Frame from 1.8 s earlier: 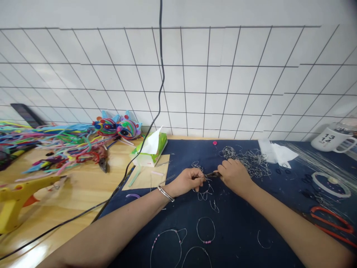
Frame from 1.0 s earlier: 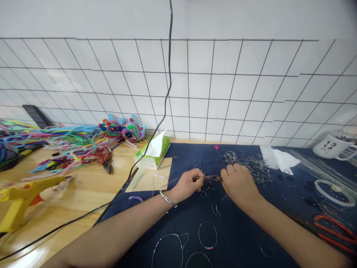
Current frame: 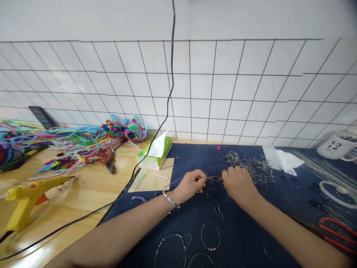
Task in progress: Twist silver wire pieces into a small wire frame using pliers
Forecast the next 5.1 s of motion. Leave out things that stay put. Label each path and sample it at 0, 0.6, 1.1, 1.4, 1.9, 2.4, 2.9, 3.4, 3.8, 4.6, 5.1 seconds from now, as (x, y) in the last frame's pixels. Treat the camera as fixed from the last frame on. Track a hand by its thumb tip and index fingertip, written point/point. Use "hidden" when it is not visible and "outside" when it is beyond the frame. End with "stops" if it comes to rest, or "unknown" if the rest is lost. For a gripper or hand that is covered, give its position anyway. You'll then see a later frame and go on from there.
right hand: (229, 177)/(229, 180) (229, 177)/(229, 181) (228, 177)/(229, 180) (226, 178)/(228, 180) (222, 180)/(227, 180) (224, 178)/(228, 179) (226, 177)/(229, 180) (225, 177)/(228, 179) (220, 183)/(226, 184) (228, 175)/(230, 178) (229, 175)/(230, 178)

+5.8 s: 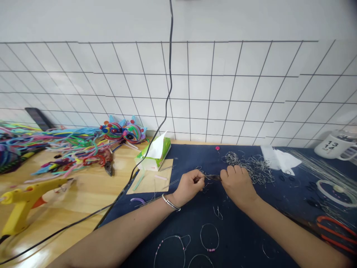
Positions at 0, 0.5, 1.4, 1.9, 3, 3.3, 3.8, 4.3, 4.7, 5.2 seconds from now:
right hand: (227, 176)/(228, 179) (227, 176)/(227, 180) (220, 178)/(226, 179) (221, 179)/(227, 179) (221, 180)/(226, 180) (221, 180)/(226, 180) (227, 177)/(228, 180) stops

